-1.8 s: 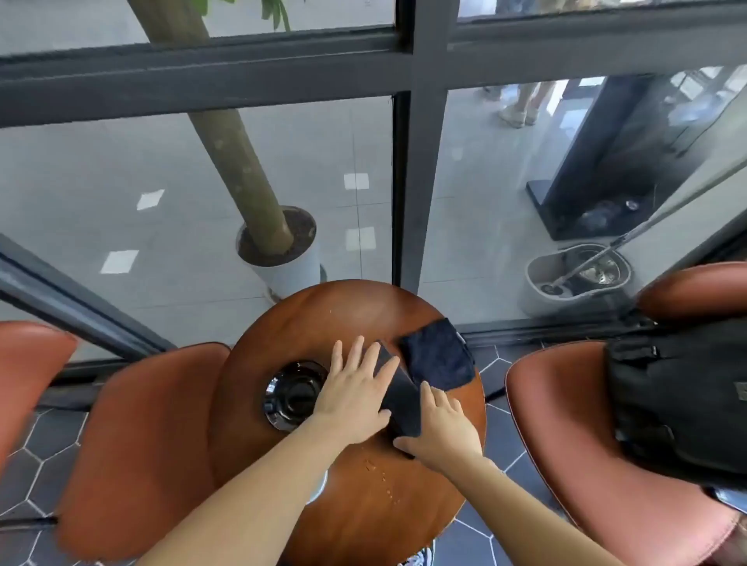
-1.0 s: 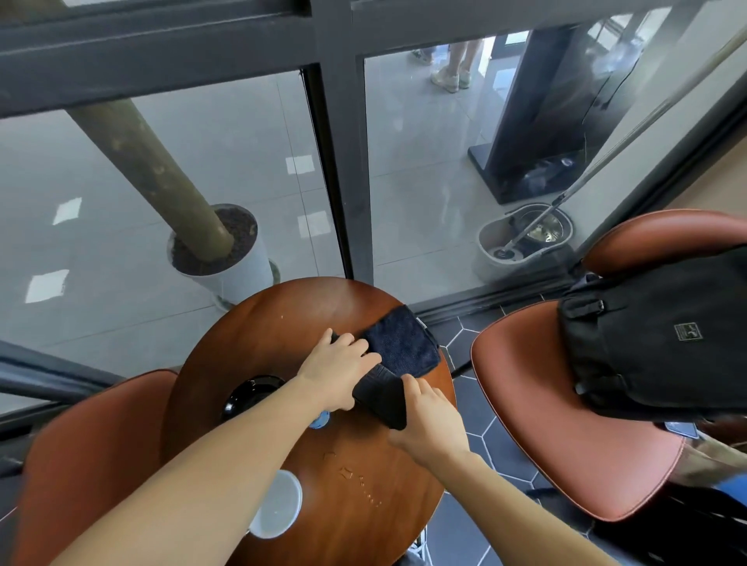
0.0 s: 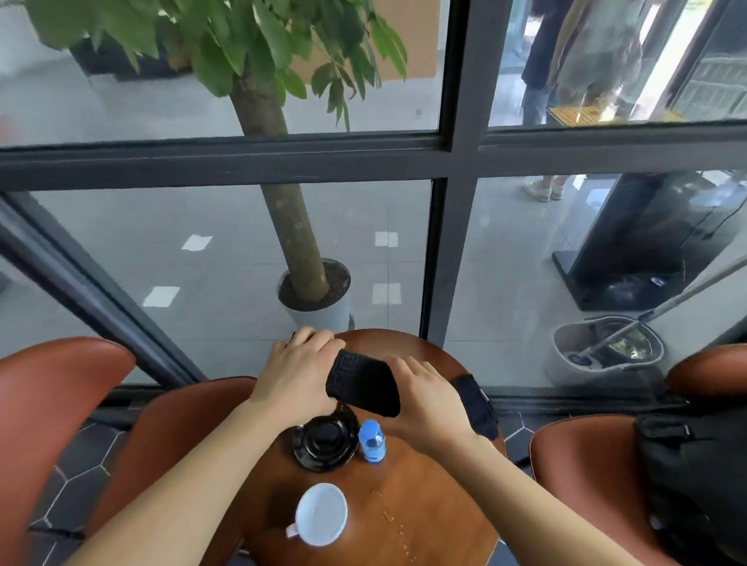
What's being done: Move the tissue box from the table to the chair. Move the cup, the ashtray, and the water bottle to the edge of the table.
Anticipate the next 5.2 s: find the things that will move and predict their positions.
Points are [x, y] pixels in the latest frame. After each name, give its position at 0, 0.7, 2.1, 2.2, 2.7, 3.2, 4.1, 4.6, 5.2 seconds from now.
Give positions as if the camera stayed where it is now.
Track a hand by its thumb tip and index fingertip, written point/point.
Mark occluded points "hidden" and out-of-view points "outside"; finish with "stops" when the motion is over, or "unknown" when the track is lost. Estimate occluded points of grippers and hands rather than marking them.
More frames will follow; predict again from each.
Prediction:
black tissue box: [354, 379] [200, 429] [144, 481] [148, 479] [154, 474] [146, 472] stops
left hand: [332, 393]/[342, 344] [174, 469]/[163, 412] [129, 500]/[117, 474] [133, 496]/[122, 470] [139, 489]/[127, 464] [136, 484]/[119, 463] [135, 487]/[124, 459] [236, 516]/[231, 478] [282, 489]/[272, 462]
right hand: [377, 414]/[380, 360] [225, 447]/[210, 397] [168, 472]/[147, 452] [172, 469]/[151, 451] [173, 466]/[156, 444] [153, 467]/[144, 440] [139, 456]/[143, 416] [266, 446]/[266, 423] [341, 501]/[351, 495]

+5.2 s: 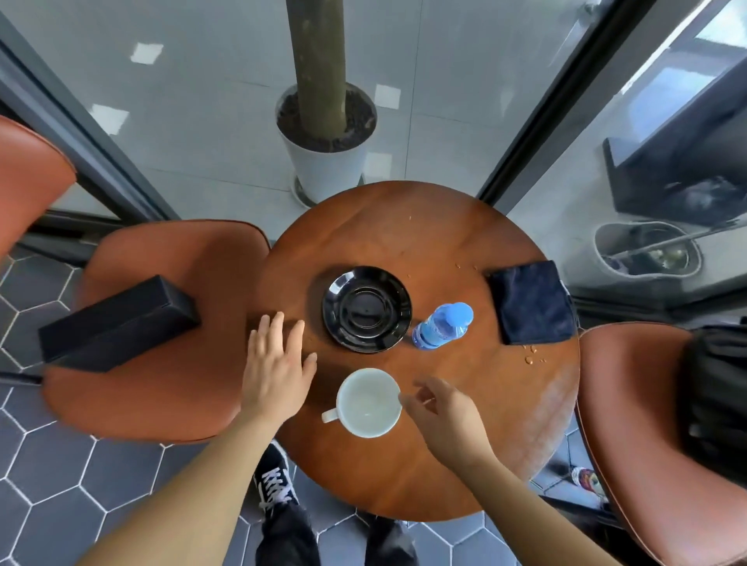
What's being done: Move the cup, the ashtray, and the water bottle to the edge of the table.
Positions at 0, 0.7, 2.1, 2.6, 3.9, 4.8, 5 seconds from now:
white cup: [369, 403] [372, 385] [427, 212] [425, 207] stops
black round ashtray: [366, 309] [366, 309] [366, 309] [366, 309] [367, 313] [342, 226] [341, 225]
left hand: [307, 364]/[293, 331] [335, 366]/[299, 327] stops
right hand: [402, 394]/[410, 387] [400, 365]/[394, 374] [448, 214]/[447, 212] [443, 196]/[442, 200] [399, 289]/[405, 292] [373, 240]/[377, 238] [372, 242]/[375, 240]

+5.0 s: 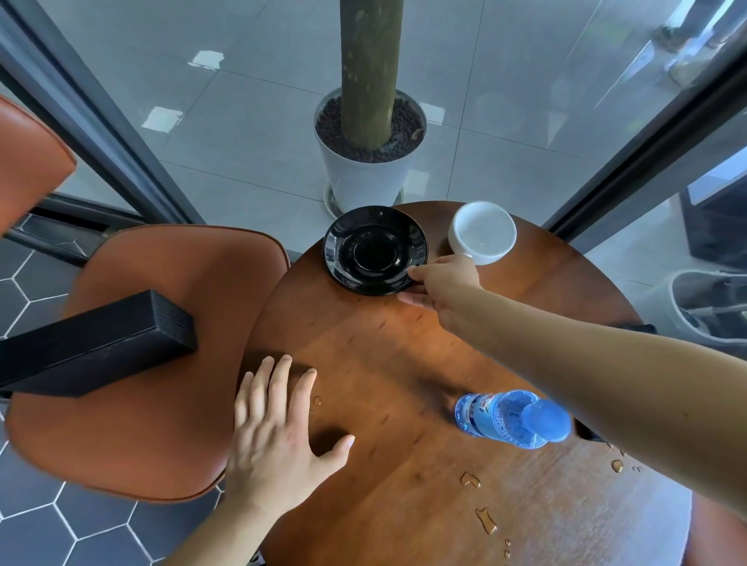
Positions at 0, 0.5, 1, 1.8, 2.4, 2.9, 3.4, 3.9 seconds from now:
blue water bottle: [510, 419] [510, 419] [510, 419] [510, 419] [505, 405] [549, 329] [570, 231] [563, 225]
right hand: [411, 276]/[416, 274] [410, 279]/[412, 269] [418, 278]/[421, 275] [499, 483]/[494, 386] [469, 426]/[486, 397] [510, 342]/[528, 324] [532, 244]/[561, 228] [525, 235]/[558, 219]

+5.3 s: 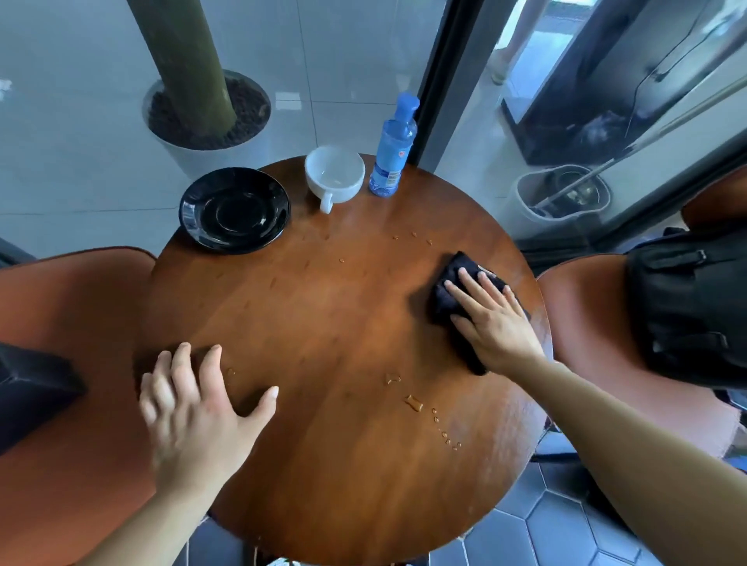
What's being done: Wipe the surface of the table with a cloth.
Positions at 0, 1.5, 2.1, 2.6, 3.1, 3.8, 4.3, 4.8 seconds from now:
dark navy cloth: [469, 306] [516, 494] [537, 457] [534, 459] [549, 477] [538, 465] [503, 350] [440, 281]
left hand: [266, 391]/[206, 357] [320, 455]/[296, 400] [336, 461]/[308, 399] [337, 460]/[309, 399] [341, 442]/[313, 393] [354, 398]/[331, 349] stops
right hand: [460, 312]/[457, 277] [435, 402]/[441, 357] [450, 371]/[461, 331] [420, 375]/[430, 332] [424, 377]/[446, 338] [425, 411]/[419, 366] [414, 340]/[414, 301] [383, 291]/[383, 258]

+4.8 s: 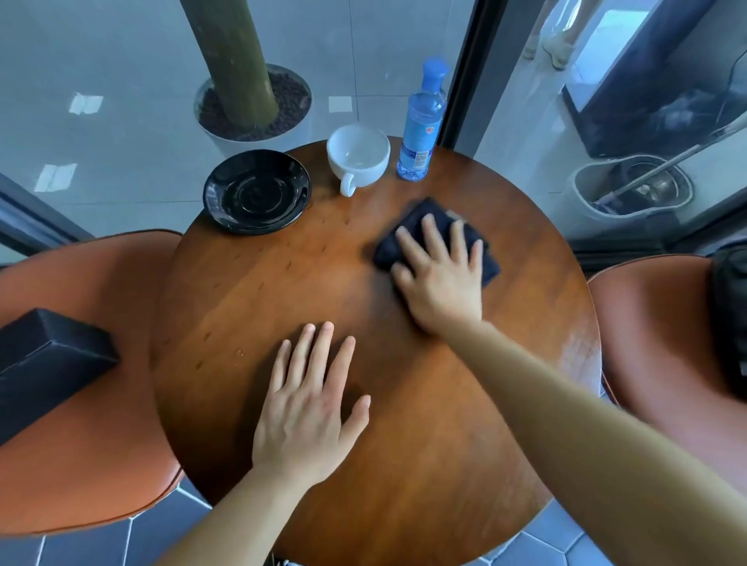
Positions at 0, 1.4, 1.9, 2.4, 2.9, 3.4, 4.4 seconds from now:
dark navy cloth: [434, 253] [463, 277] [503, 280] [439, 277] [370, 317] [346, 393] [207, 310]
left hand: [364, 392]/[343, 341] [373, 402]/[342, 342] [375, 398]/[342, 342] [374, 397]/[343, 343] [400, 350]/[379, 302] [373, 439]/[366, 377] [242, 336]/[218, 291]
right hand: [402, 280]/[405, 246] [428, 312]/[431, 273] [459, 293]/[468, 258] [390, 287]/[398, 253] [440, 322]/[448, 284] [433, 324]/[448, 282] [432, 324]/[448, 283]

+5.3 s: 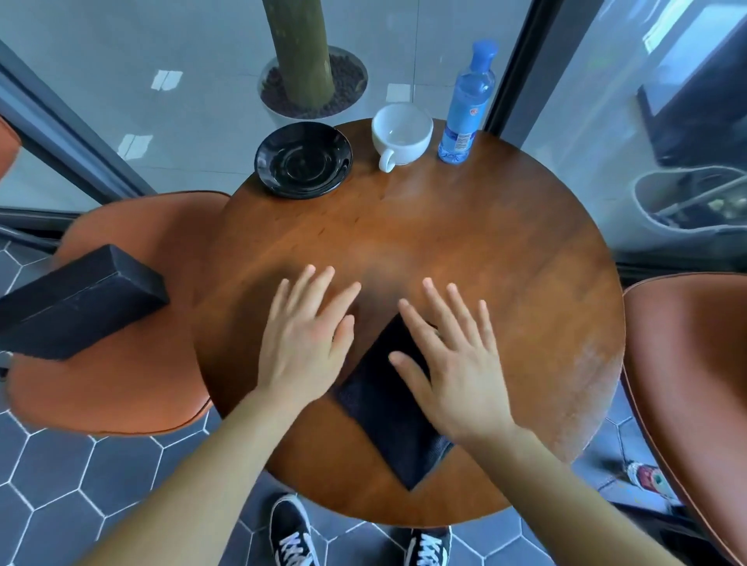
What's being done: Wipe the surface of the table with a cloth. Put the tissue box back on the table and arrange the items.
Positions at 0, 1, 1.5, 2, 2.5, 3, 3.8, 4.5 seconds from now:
dark navy cloth: [391, 403] [473, 313] [547, 262] [557, 252] [555, 253] [559, 253] [559, 253] hidden
left hand: [343, 314]/[348, 286] [378, 283]/[367, 242] [384, 282]/[368, 241] [383, 282]/[366, 241] [383, 283]/[365, 239] [329, 291]/[304, 239] [135, 352]/[82, 299] [56, 382]/outside
right hand: [399, 349]/[410, 300] [425, 318]/[435, 276] [505, 245]/[522, 216] [515, 230]/[537, 206] [512, 229]/[535, 206] [445, 255]/[463, 213] [190, 308]/[195, 251] [98, 334]/[93, 279]

